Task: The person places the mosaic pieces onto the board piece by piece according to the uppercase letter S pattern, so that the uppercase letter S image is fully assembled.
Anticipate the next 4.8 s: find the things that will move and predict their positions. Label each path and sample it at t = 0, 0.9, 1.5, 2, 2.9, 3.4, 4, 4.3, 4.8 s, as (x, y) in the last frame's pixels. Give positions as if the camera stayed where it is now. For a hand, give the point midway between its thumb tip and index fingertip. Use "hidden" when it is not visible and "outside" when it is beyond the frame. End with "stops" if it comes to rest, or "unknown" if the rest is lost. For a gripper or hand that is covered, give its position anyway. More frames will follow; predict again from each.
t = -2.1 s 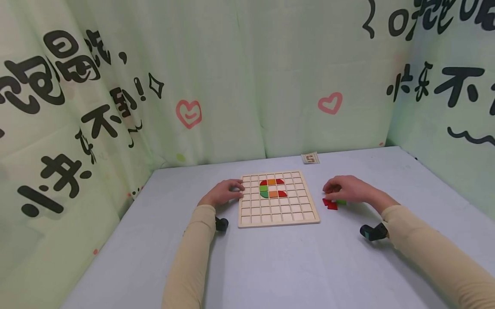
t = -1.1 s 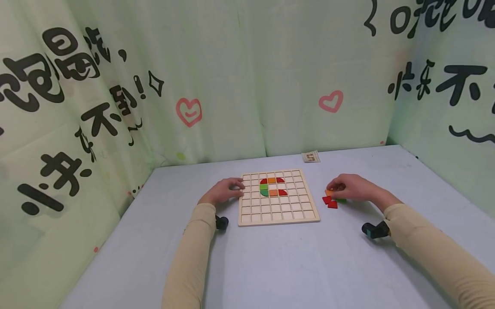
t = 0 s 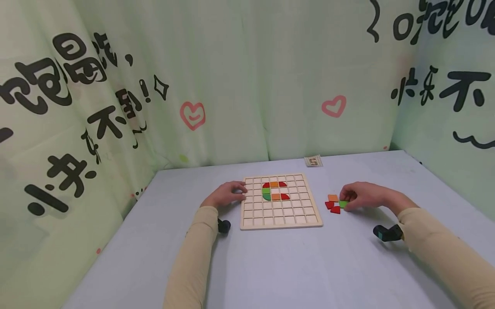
light green square tile: (343, 204) (341, 199) (330, 194) (313, 196) (294, 200) (290, 201) (287, 203) stops
right hand: (346, 205) (344, 200) (332, 193) (316, 195) (299, 200) (294, 202) stops

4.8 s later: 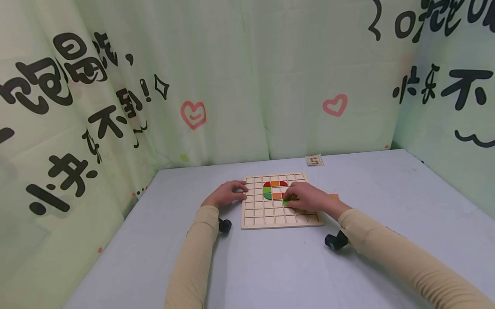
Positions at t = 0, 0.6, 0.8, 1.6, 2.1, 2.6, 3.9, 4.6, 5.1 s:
right hand: (292, 202) (291, 202) (291, 202) (292, 201) (301, 199) (317, 196) (337, 203) (341, 200) (335, 203)

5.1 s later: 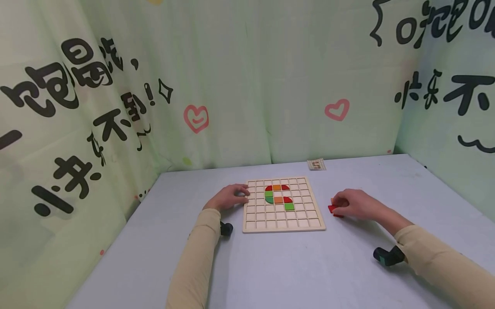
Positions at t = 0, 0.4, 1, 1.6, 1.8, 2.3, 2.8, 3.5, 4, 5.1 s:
red quarter-circle tile: (331, 208) (330, 207) (330, 208) (329, 207) (329, 207) (328, 207) (328, 208) (327, 207) (327, 207) (307, 208)
right hand: (337, 208) (334, 208) (333, 209) (331, 207) (331, 207) (332, 206) (331, 206) (329, 208) (330, 208) (311, 208)

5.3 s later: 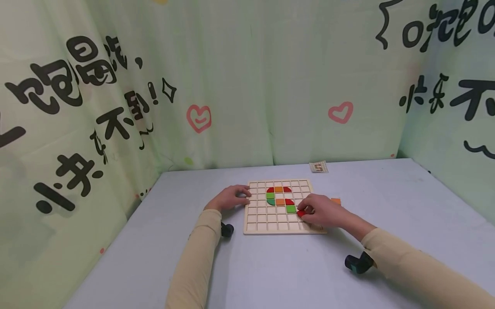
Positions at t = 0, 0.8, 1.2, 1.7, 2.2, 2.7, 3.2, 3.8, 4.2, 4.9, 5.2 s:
red quarter-circle tile: (301, 214) (291, 217) stops
right hand: (304, 213) (295, 217) (294, 217) (294, 216) (303, 206) (332, 195) (340, 196) (343, 200) (338, 201) (336, 200) (332, 197)

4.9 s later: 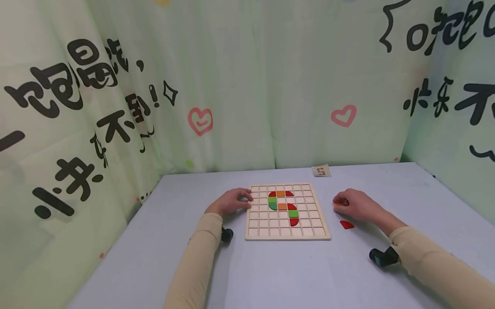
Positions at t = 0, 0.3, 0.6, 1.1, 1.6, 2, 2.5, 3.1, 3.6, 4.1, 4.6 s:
orange square tile: (337, 204) (334, 203) (324, 201) (307, 203) (299, 206) (291, 212) (285, 218) stops
right hand: (339, 205) (335, 202) (325, 199) (308, 201) (302, 206) (294, 212) (288, 219) stops

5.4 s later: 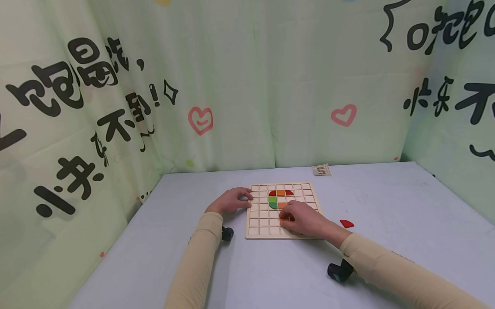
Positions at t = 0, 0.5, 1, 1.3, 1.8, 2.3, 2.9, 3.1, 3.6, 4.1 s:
red quarter-circle tile: (346, 223) (346, 223) (346, 223) (346, 223) (346, 223) (345, 224) (340, 220) (339, 220) (339, 220) (335, 219)
right hand: (287, 220) (294, 210) (314, 204) (322, 211) (337, 216) (348, 224) (343, 220) stops

